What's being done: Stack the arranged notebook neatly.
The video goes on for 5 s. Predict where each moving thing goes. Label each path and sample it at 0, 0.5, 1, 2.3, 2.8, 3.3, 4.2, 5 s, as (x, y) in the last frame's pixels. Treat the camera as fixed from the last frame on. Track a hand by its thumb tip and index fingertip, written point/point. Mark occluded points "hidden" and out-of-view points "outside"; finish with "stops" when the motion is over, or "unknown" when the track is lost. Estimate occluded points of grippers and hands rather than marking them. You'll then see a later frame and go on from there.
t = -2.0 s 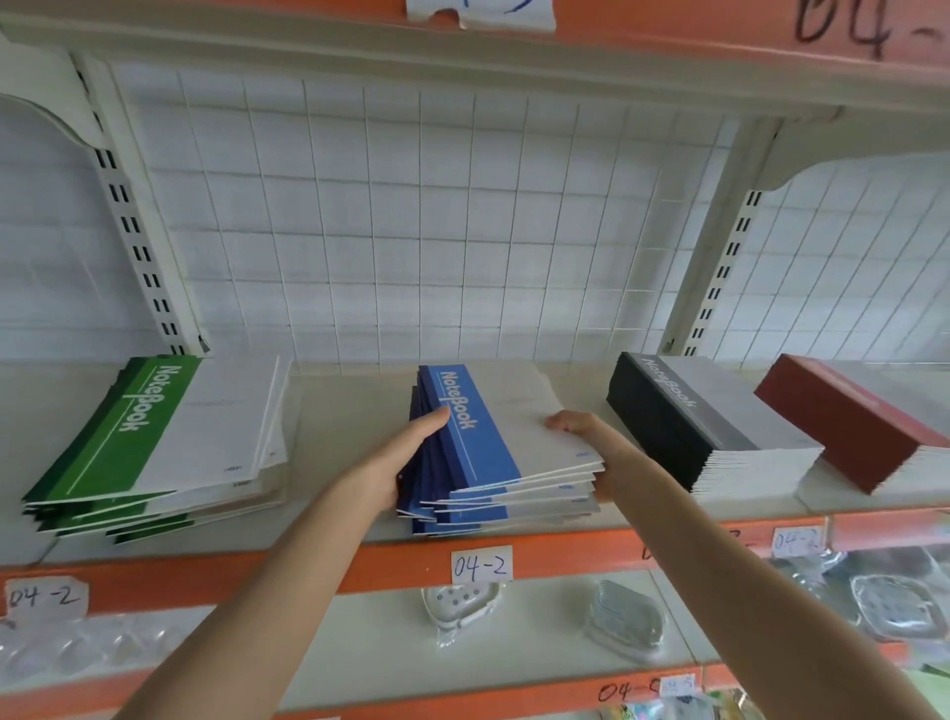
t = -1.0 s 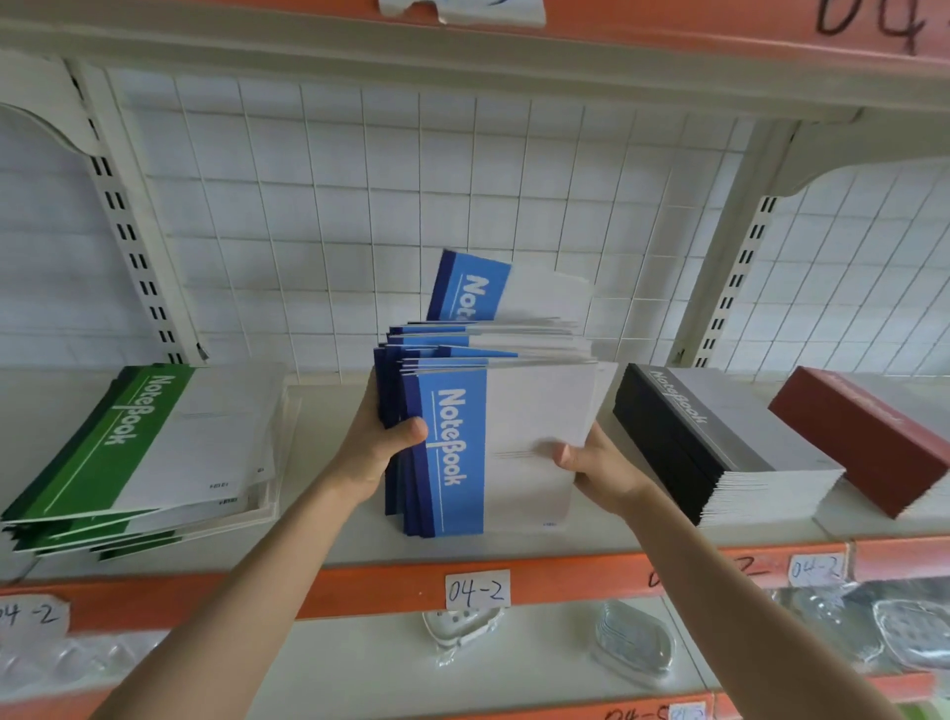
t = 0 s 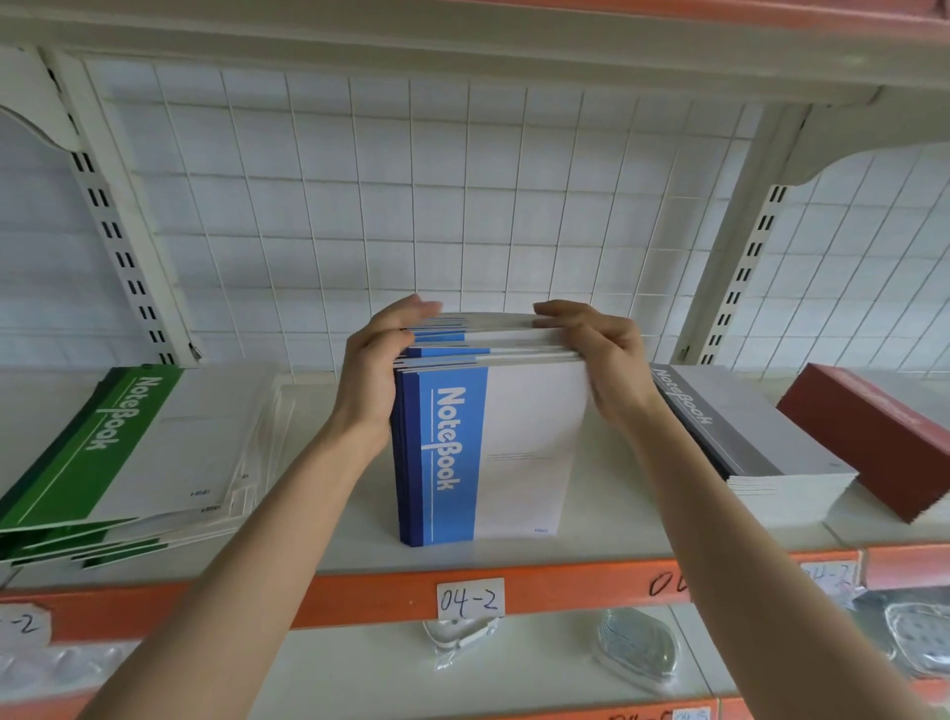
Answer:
stack of blue notebooks: (487, 430) (486, 431) (486, 429) (481, 432) (481, 429) (484, 412) (482, 443) (517, 439)
left hand: (418, 329)/(450, 303) (425, 347)/(392, 282) (463, 368)/(406, 298) (447, 352)/(405, 294) (455, 421)/(439, 376) (454, 417)/(444, 388) (460, 410)/(457, 433) (209, 384)/(191, 354)
right hand: (561, 339)/(527, 334) (574, 312)/(520, 321) (603, 298)/(554, 302) (576, 302)/(538, 301) (506, 419)/(527, 368) (504, 452)/(513, 394) (500, 422)/(518, 444) (335, 416)/(360, 384)

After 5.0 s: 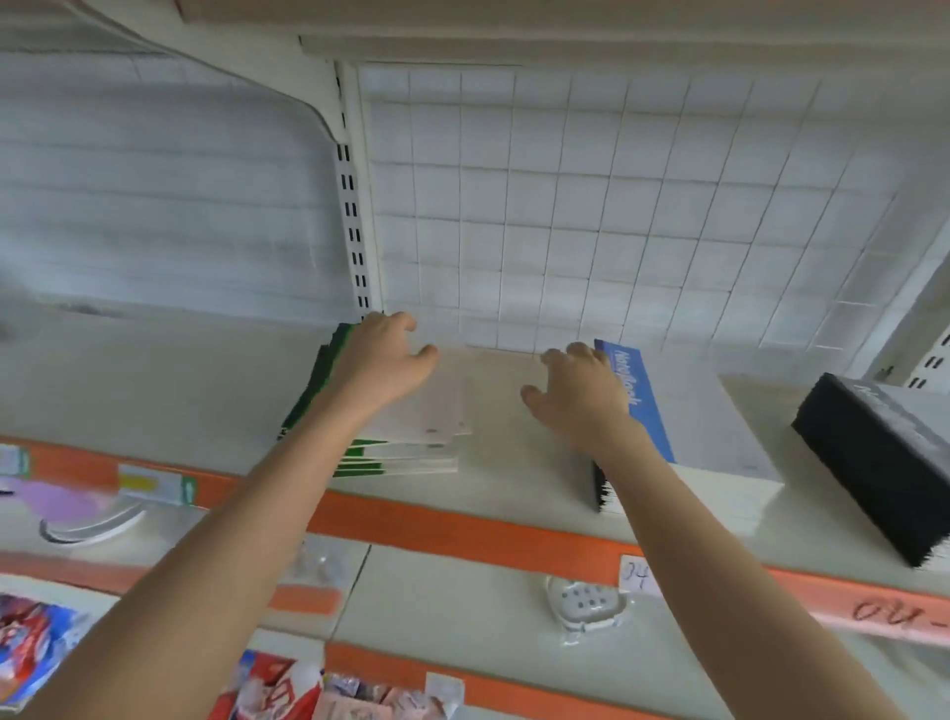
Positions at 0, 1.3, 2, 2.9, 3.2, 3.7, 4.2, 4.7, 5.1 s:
stack of green notebooks: (389, 413) (342, 391) (351, 386) (359, 396) (385, 413) (356, 356) (353, 379) (354, 384) (331, 381)
left hand: (432, 341)/(413, 315) (343, 361)/(348, 380) (352, 355)/(355, 373) (360, 371)/(367, 392) (384, 387)/(389, 409) (364, 371)/(371, 330) (304, 385)/(361, 321) (313, 379)/(379, 325) (292, 310)/(335, 250)
right hand: (525, 384)/(543, 360) (407, 375)/(410, 404) (423, 372)/(420, 396) (433, 381)/(427, 402) (475, 402)/(461, 418) (412, 392)/(473, 346) (401, 431)/(462, 378) (408, 395)/(494, 342) (411, 362)/(490, 317)

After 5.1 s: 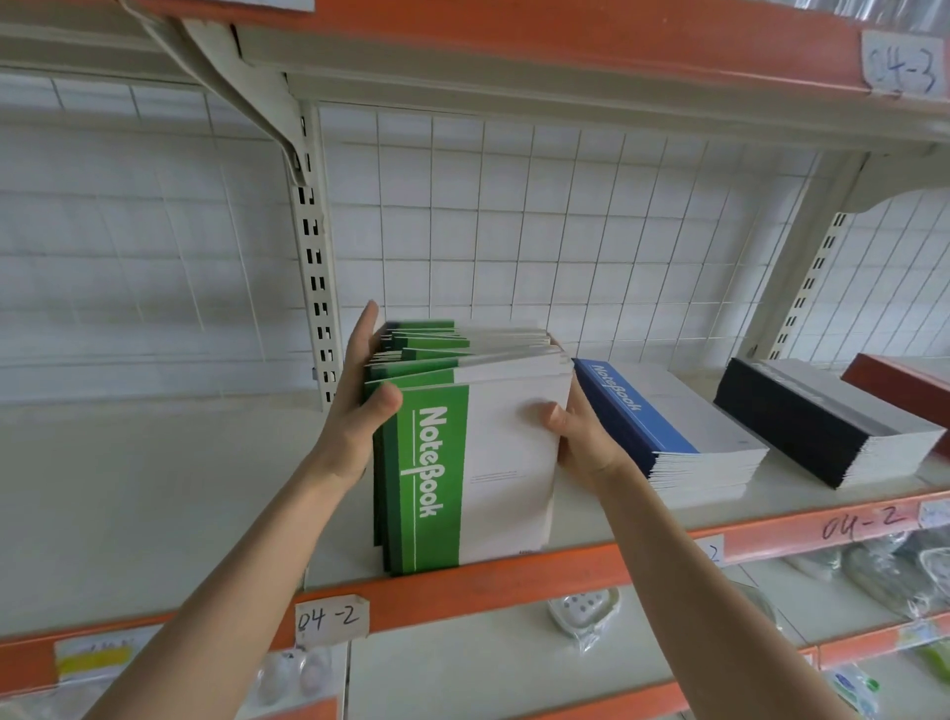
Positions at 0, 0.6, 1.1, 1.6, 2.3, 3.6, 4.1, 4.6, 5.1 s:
stack of green notebooks: (468, 450) (467, 451) (475, 454) (473, 452) (474, 449) (476, 453) (476, 450) (468, 416) (472, 451)
left hand: (416, 382)/(376, 307) (435, 416)/(392, 317) (446, 416)/(433, 374) (442, 471)/(424, 406) (443, 454)/(421, 389) (389, 341)/(440, 321) (458, 441)/(411, 358) (458, 396)/(429, 382) (436, 400)/(439, 446)
right hand: (517, 411)/(522, 353) (517, 409)/(525, 340) (515, 413)/(508, 369) (497, 433)/(499, 403) (546, 380)/(542, 328) (557, 350)/(512, 338) (519, 409)/(533, 335) (498, 440)/(492, 386) (491, 420)/(483, 428)

